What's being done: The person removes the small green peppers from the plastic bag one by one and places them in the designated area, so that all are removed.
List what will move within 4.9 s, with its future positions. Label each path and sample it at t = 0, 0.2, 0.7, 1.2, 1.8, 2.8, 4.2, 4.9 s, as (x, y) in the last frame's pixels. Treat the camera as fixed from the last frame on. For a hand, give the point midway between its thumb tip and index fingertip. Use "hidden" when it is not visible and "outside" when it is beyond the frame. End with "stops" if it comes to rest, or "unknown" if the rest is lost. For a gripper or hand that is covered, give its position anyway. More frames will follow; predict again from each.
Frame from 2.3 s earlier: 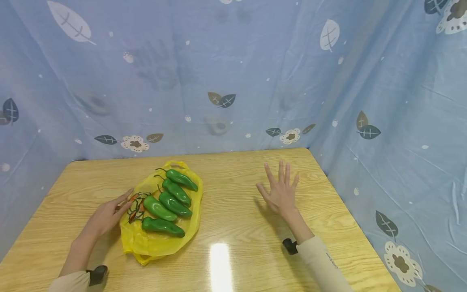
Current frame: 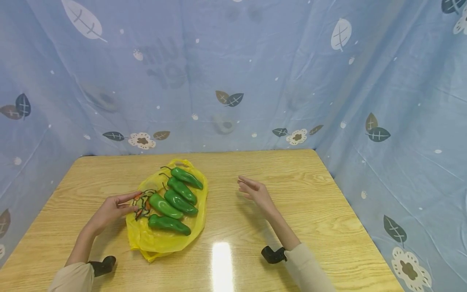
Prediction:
right hand: (241, 181) (236, 182) (223, 186) (210, 188) (197, 199) (182, 219) (177, 226) (174, 231)

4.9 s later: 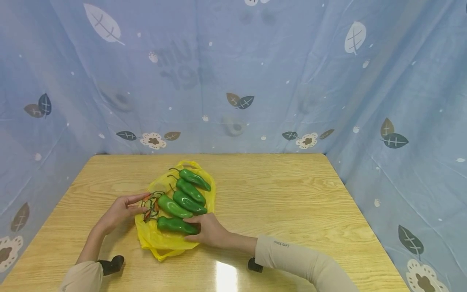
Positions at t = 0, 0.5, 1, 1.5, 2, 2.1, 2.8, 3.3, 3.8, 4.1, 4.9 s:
dark green pepper: (177, 225) (177, 225) (177, 225) (178, 224) (181, 221) (182, 221) (205, 205) (222, 197) (235, 196) (241, 196) (247, 181)
right hand: (182, 231) (182, 231) (184, 232) (184, 230) (188, 225) (190, 224) (214, 207) (230, 199) (244, 197) (249, 196) (255, 182)

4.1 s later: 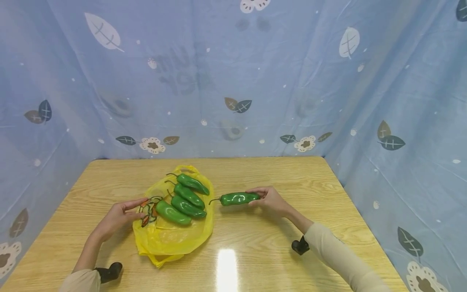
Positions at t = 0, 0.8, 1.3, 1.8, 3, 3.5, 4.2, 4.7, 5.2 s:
dark green pepper: (239, 199) (245, 184) (248, 176) (245, 179) stops
right hand: (248, 199) (253, 185) (256, 178) (252, 180) (251, 182) (251, 181) (268, 171) (265, 183) (255, 193)

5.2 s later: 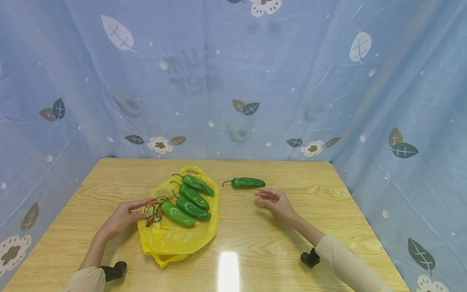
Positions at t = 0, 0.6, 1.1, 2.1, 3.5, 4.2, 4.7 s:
light green pepper: (177, 214) (177, 214) (177, 214) (177, 214) (179, 222) (182, 224) (190, 227)
right hand: (260, 197) (250, 203) (234, 211) (190, 227) (185, 227) (187, 230) (197, 230)

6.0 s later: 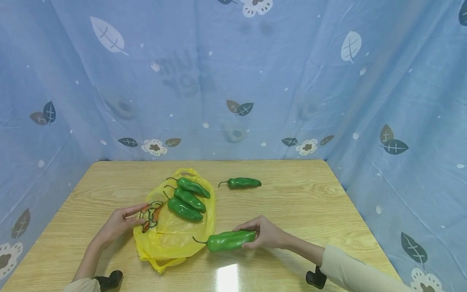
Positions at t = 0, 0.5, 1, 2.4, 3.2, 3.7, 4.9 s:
light green pepper: (230, 240) (244, 245) (253, 238) (259, 216) (250, 200) (247, 199) (247, 198)
right hand: (239, 241) (252, 247) (261, 239) (266, 218) (257, 200) (254, 200) (253, 198)

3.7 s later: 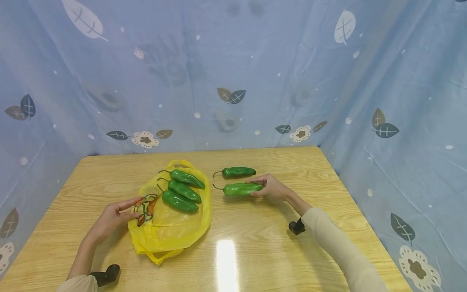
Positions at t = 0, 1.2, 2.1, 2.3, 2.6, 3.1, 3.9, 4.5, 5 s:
right hand: (249, 190) (248, 188) (248, 187) (249, 185) (250, 181) (243, 172) (226, 185) (208, 203) (194, 208)

